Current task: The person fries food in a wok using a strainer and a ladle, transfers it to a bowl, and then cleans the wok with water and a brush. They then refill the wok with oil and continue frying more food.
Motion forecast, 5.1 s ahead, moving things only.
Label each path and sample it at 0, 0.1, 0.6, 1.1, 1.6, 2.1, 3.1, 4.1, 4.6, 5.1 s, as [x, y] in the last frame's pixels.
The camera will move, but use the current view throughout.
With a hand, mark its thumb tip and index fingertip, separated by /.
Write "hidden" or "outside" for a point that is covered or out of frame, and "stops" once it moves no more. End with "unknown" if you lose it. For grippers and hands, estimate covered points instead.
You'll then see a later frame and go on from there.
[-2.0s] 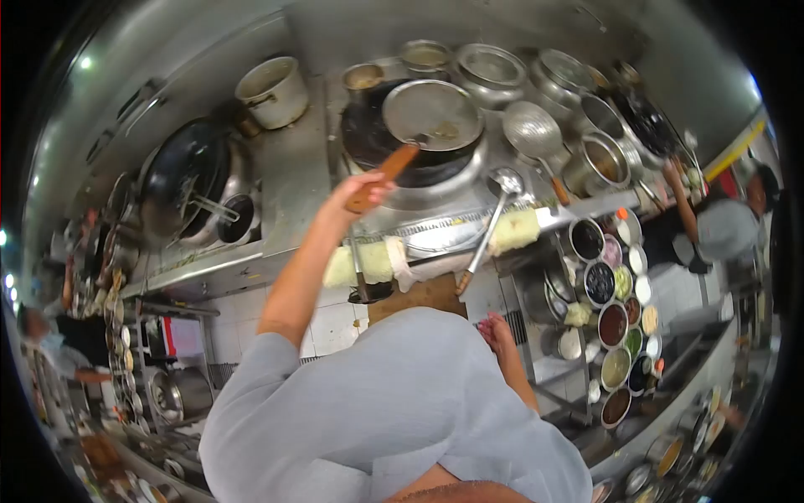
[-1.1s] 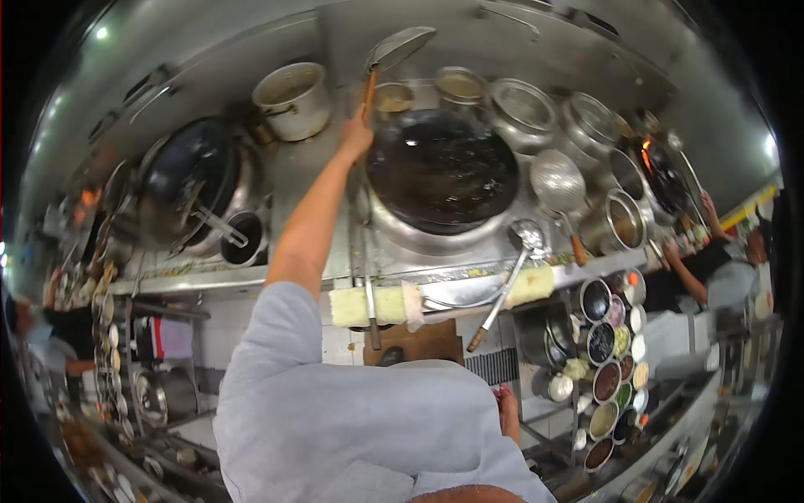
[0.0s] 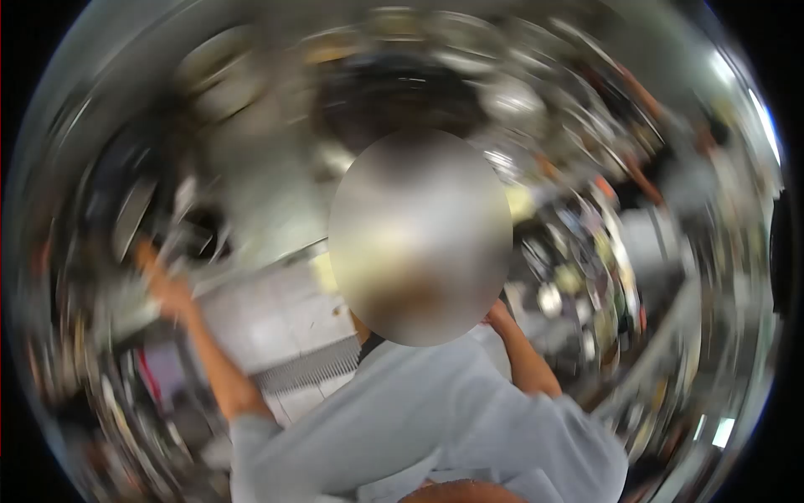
steel bowl of floured food: hidden hidden hidden hidden hidden hidden [585, 465] [578, 428] [556, 346] [529, 320]
left hand: [176, 272]/[157, 276] [186, 251]/[159, 251] [230, 286]/[220, 272] [139, 282]/[128, 271] [133, 274]/[128, 278] [112, 281]/[105, 276] [393, 283]/[404, 266] [517, 396]/[526, 379] [518, 318]/[509, 319] [508, 327]/[504, 321]
right hand: [480, 300]/[478, 298] [483, 305]/[481, 301] [478, 368]/[474, 372] [485, 340]/[485, 334] [458, 317]/[458, 310] [445, 321]/[444, 315] [484, 359]/[489, 351] [547, 429]/[550, 420] [588, 372]/[593, 360] [626, 345]/[624, 349]

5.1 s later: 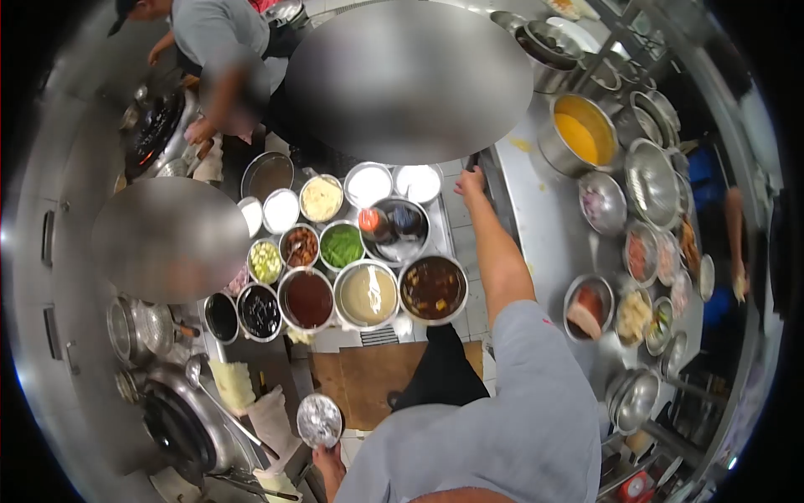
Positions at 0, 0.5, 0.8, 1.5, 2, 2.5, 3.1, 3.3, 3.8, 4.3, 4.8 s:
steel bowl of floured food: [319, 421] [325, 437] [321, 457] outside outside outside outside outside outside outside outside
long metal tongs: [472, 161] [465, 132] [432, 117] [94, 400] outside outside [171, 457] [153, 477] outside outside outside
left hand: [320, 444]/[318, 438] [335, 459]/[331, 455] [342, 473]/[341, 469] outside outside outside outside outside outside outside outside
right hand: [461, 170]/[472, 166] [464, 139]/[474, 136] [441, 104]/[449, 97] [129, 414]/[122, 389] outside outside [163, 447]/[156, 443] [157, 471]/[147, 462] outside outside outside

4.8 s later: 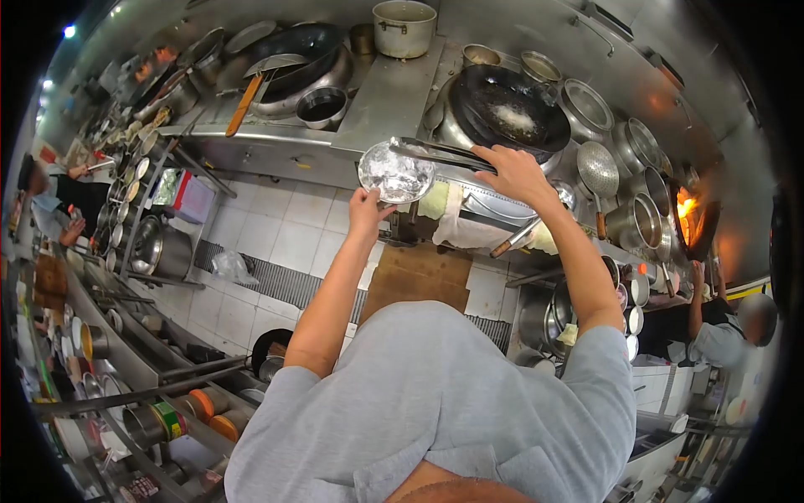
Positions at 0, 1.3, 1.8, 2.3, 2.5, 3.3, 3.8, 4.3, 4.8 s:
steel bowl of floured food: [396, 171] [319, 183] [319, 179] [375, 188] [366, 203] [307, 179] [332, 188] [343, 196] [290, 223]
long metal tongs: [442, 153] [380, 171] [359, 186] [463, 149] [534, 126] [353, 194] [357, 201] [525, 127] [470, 98]
left hand: [378, 187]/[375, 196] [312, 205]/[310, 217] [312, 203]/[311, 215] [358, 205]/[358, 209] [348, 223]/[350, 220] [302, 206]/[303, 217] [320, 207]/[320, 218] [324, 219]/[327, 218] [277, 246]/[281, 247]
right hand: [480, 176]/[478, 151] [425, 186]/[421, 157] [395, 206]/[400, 182] [489, 179]/[497, 159] [551, 151]/[558, 141] [400, 211]/[394, 179] [396, 225]/[395, 197] [542, 154]/[553, 142] [486, 119]/[499, 97]

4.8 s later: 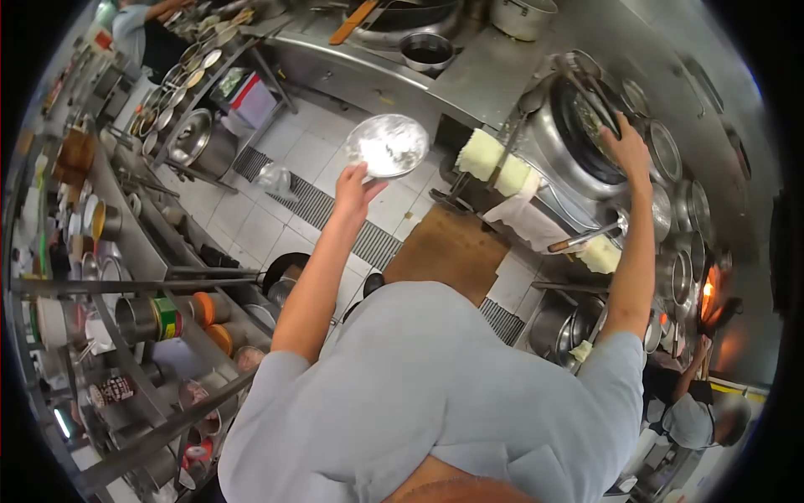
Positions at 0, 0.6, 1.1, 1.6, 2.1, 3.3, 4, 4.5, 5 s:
steel bowl of floured food: [387, 146] [401, 116] [405, 142] [466, 178] [524, 415] [360, 502] outside hidden hidden
long metal tongs: [595, 102] [451, 130] [611, 138] [576, 285] [481, 425] [329, 481] outside outside outside
left hand: [365, 164]/[368, 167] [381, 136]/[381, 143] [381, 159]/[380, 167] [437, 186]/[438, 188] [518, 396]/[516, 393] outside [475, 392]/[481, 389] [423, 325]/[424, 320] [428, 299]/[429, 290]
right hand: [605, 127]/[619, 113] [484, 160]/[487, 135] [622, 161]/[631, 159] [552, 310]/[558, 310] [454, 427]/[458, 430] [315, 469]/[315, 464] outside outside outside

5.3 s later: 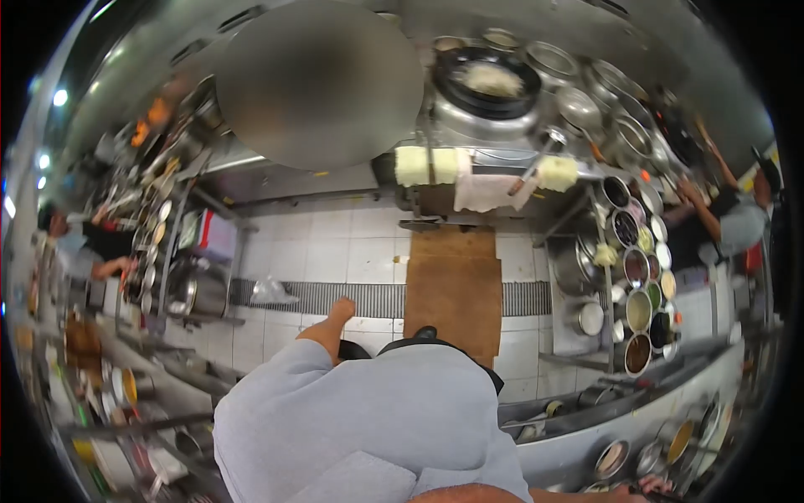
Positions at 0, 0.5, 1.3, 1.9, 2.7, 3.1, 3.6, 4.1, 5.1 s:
mesh strainer with wooden handle: hidden hidden [261, 87] outside [496, 64] [478, 77] stops
long metal tongs: [653, 493] [597, 297] [552, 320] [570, 327] [577, 324] [562, 284] [555, 219] hidden hidden
left hand: [354, 302]/[350, 304] [314, 306]/[313, 305] [249, 123]/[256, 124] [304, 75]/[299, 68] [419, 83]/[427, 69] [384, 96]/[394, 79] [311, 310]/[311, 290] [300, 349]/[302, 348] [280, 341]/[279, 341]
right hand: [672, 499]/[680, 478] [595, 303]/[585, 307] [543, 331]/[539, 334] [552, 329]/[546, 335] [561, 331]/[551, 338] [549, 290]/[547, 297] [543, 210]/[540, 207] [518, 253]/[516, 257] [270, 125]/[281, 121]

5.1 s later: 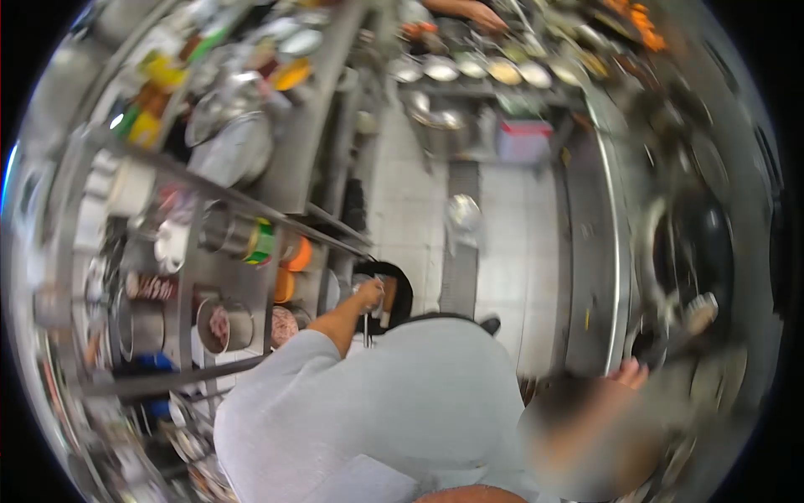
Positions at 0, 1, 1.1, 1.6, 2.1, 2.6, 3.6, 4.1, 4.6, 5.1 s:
long metal tongs: hidden hidden hidden [713, 168] [709, 162] [715, 159] [612, 218] [453, 415] [354, 430] [337, 398]
left hand: [383, 293]/[385, 287] [410, 198]/[410, 192] [414, 188]/[414, 182] [429, 221]/[427, 217] [449, 183]/[446, 180] [444, 198]/[438, 200] [439, 178]/[445, 178] [520, 236]/[527, 240] [492, 423]/[505, 434] [528, 472]/[524, 462]

